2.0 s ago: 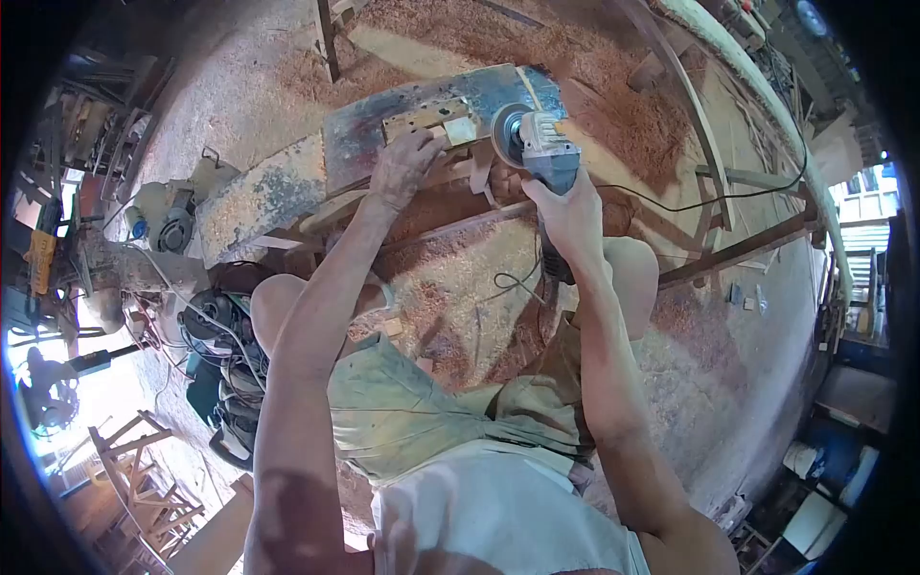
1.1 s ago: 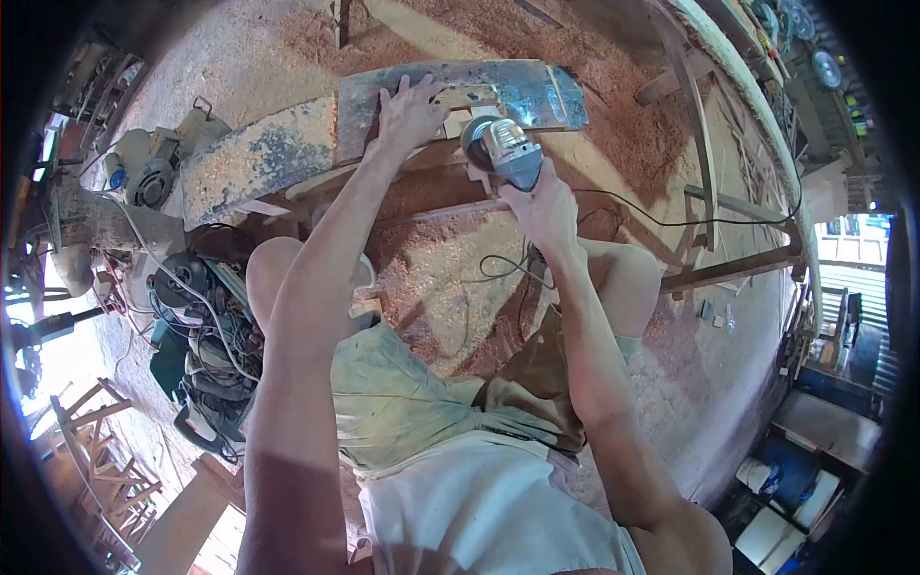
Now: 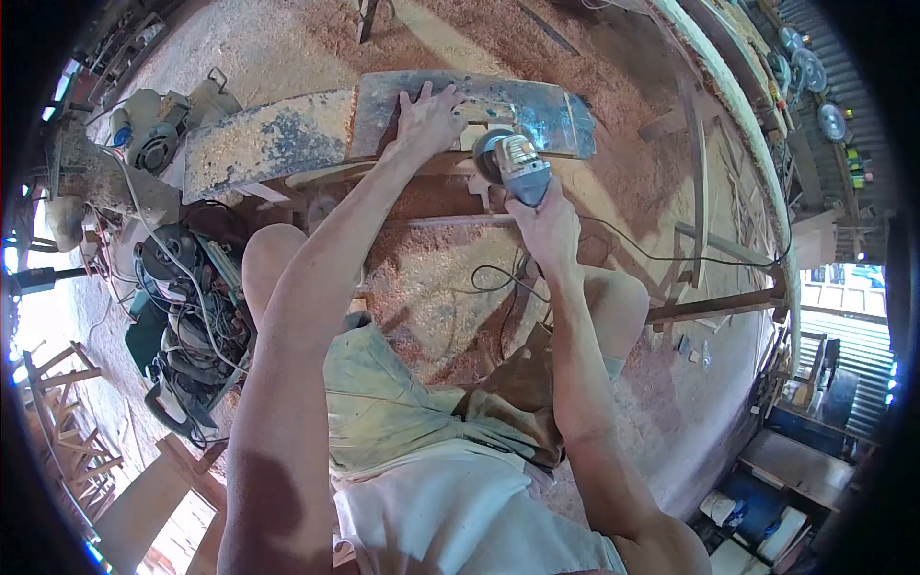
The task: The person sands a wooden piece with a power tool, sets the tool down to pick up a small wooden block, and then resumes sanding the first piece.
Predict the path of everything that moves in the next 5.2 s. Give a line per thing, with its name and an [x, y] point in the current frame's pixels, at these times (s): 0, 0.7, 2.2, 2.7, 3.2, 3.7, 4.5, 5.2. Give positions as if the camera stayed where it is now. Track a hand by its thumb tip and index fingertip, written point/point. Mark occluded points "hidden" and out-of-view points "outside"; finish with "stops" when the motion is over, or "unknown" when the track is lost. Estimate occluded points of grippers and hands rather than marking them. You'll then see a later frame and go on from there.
angle grinder: [526, 178] [520, 180] [516, 180] [512, 180] [593, 183] [604, 191] [557, 193] [524, 184]
left hand: [463, 127]/[460, 97] [463, 124]/[459, 96] [464, 123]/[459, 97] [464, 124]/[459, 97] [472, 133]/[466, 88] [473, 152]/[487, 117] [464, 127]/[463, 98] [463, 124]/[458, 96]
right hand: [511, 202]/[541, 190] [504, 203]/[534, 191] [499, 203]/[527, 193] [496, 200]/[526, 193] [570, 188]/[581, 186] [588, 198]/[600, 197] [538, 209]/[561, 203] [506, 208]/[535, 189]

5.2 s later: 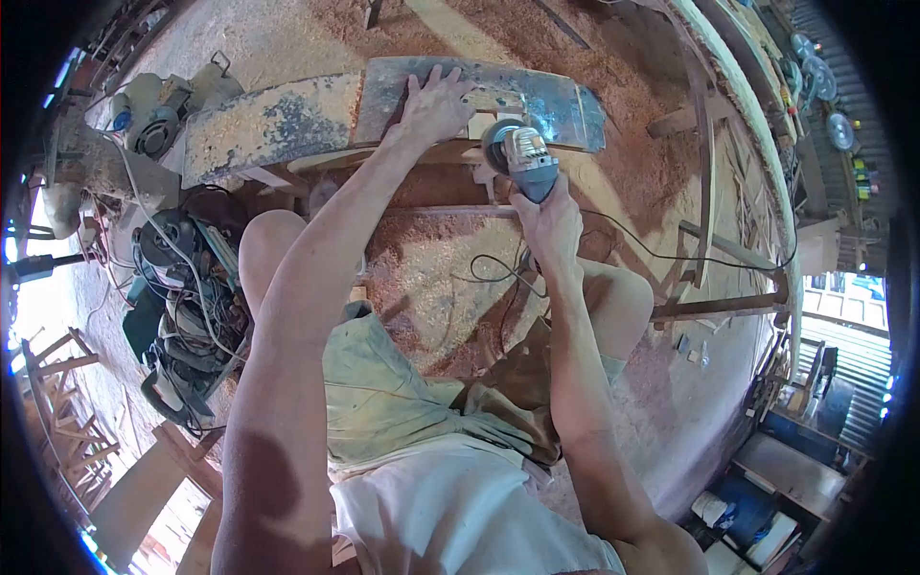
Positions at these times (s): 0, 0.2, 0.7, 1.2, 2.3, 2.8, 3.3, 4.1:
angle grinder: [533, 175] [518, 175] [527, 173] [625, 183] [579, 182] [528, 176] [526, 175] [513, 177]
left hand: [471, 112]/[467, 84] [472, 112]/[468, 85] [471, 113]/[468, 84] [493, 147]/[506, 120] [487, 140]/[513, 107] [468, 114]/[463, 84] stops
right hand: [514, 199]/[544, 181] [505, 198]/[537, 180] [514, 198]/[545, 174] [604, 187]/[608, 183] [559, 195]/[579, 193] [513, 200]/[545, 182] [512, 198]/[544, 177] [501, 203]/[534, 177]

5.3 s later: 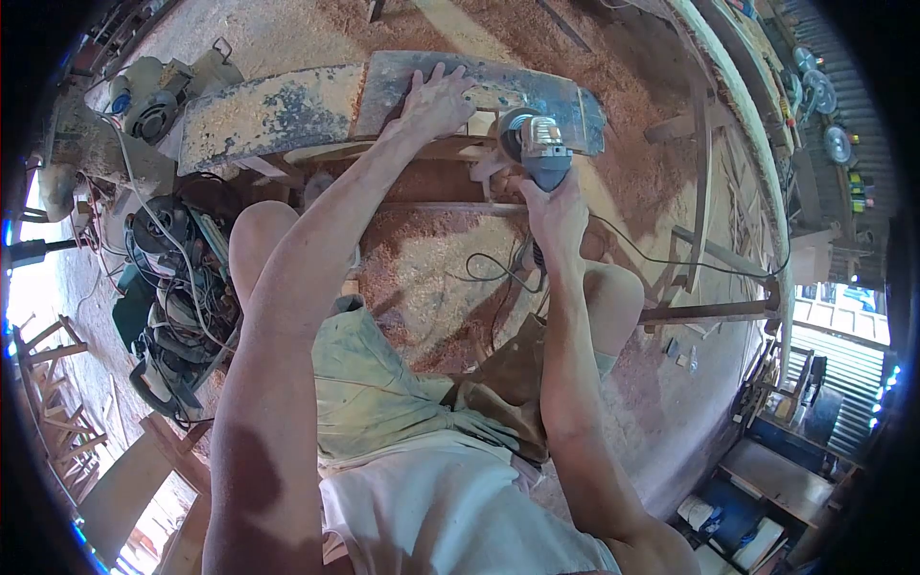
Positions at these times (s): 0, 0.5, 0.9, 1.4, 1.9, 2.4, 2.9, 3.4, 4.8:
angle grinder: [545, 164] [532, 171] [533, 170] [583, 174] [684, 228] [671, 212] [637, 208] [616, 181] [651, 210]
small tan wooden block: hidden hidden hidden hidden hidden hidden [310, 354] [319, 346] [477, 131]
left hand: [470, 108]/[468, 81] [471, 109]/[467, 80] [470, 109]/[465, 79] [473, 113]/[467, 77] [491, 161]/[516, 149] [503, 219]/[511, 202] [270, 297]/[270, 298] [333, 342]/[318, 344] [464, 130]/[465, 138]
right hand: [524, 182]/[554, 174] [512, 191]/[544, 177] [513, 190]/[544, 178] [564, 186]/[591, 185] [677, 217]/[667, 220] [665, 204]/[654, 212] [632, 186]/[626, 192] [603, 160]/[609, 167] [640, 206]/[632, 208]

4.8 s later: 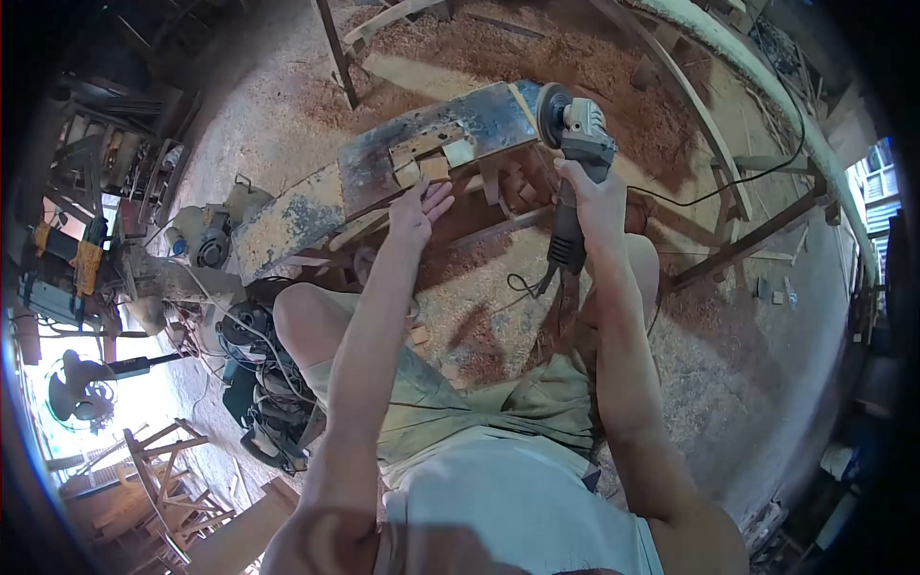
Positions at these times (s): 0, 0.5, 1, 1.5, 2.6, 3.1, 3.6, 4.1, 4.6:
angle grinder: [582, 158] [566, 158] [529, 173] [504, 185] [472, 181] [491, 172] [467, 182] [460, 184] [478, 175]
left hand: [422, 175]/[430, 180] [432, 173]/[426, 185] [426, 180]/[424, 161] [424, 166]/[424, 154] [427, 151]/[418, 132] stops
right hand: [562, 161]/[566, 167] [546, 167]/[553, 172] [512, 193]/[533, 181] [492, 208]/[524, 191] [466, 207]/[492, 183] [476, 195]/[509, 179] [462, 209]/[486, 183] [456, 211]/[481, 186] [471, 199]/[498, 177]

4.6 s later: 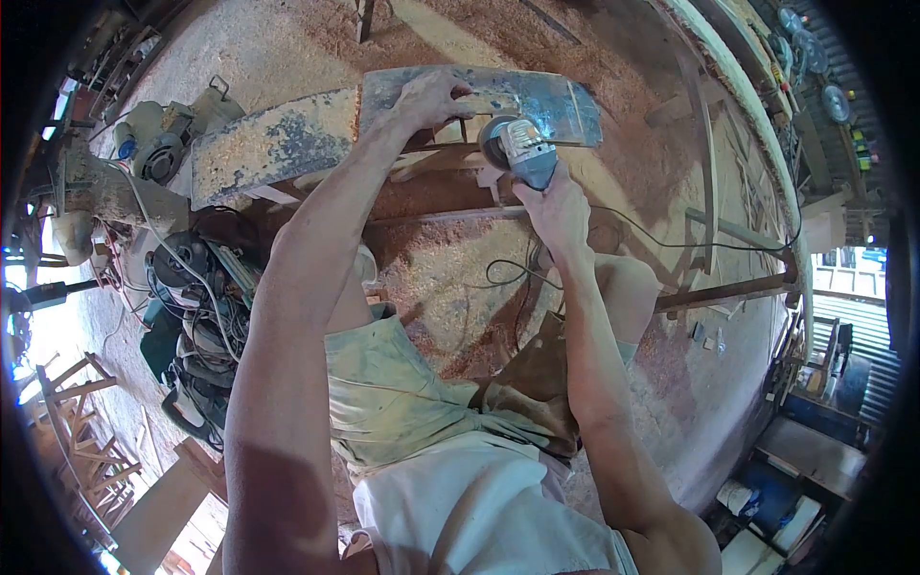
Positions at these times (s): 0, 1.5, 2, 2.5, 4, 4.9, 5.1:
angle grinder: [532, 164] [508, 169] [515, 169] [520, 174] [523, 168] [574, 164] [625, 176]
left hand: [474, 117]/[467, 91] [473, 116]/[467, 91] [473, 117]/[465, 91] [472, 117]/[467, 91] [474, 118]/[466, 91] [473, 106]/[468, 82] [487, 137]/[490, 102]
right hand: [519, 186]/[549, 173] [500, 196]/[530, 174] [502, 193]/[532, 175] [509, 196]/[538, 177] [510, 190]/[539, 178] [556, 182]/[579, 178] [604, 177]/[611, 176]

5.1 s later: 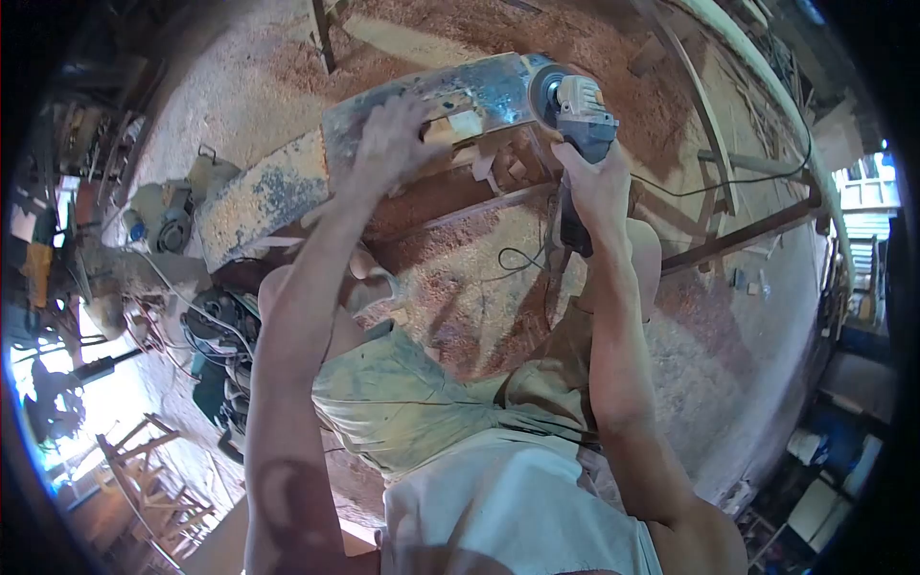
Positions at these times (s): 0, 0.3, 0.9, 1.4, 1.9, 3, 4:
angle grinder: [586, 137] [598, 139] [570, 143] [583, 136] [531, 156] [488, 164] [498, 153]
left hand: [442, 139]/[434, 104] [437, 142]/[436, 124] [439, 155]/[447, 126] [452, 145]/[445, 125] [425, 126]/[423, 99] [426, 123]/[415, 97] [425, 123]/[415, 97]
right hand: [563, 144]/[575, 141] [577, 150]/[593, 149] [548, 161]/[567, 146] [564, 157]/[577, 143] [510, 177]/[542, 156] [481, 191]/[510, 168] [487, 179]/[517, 160]

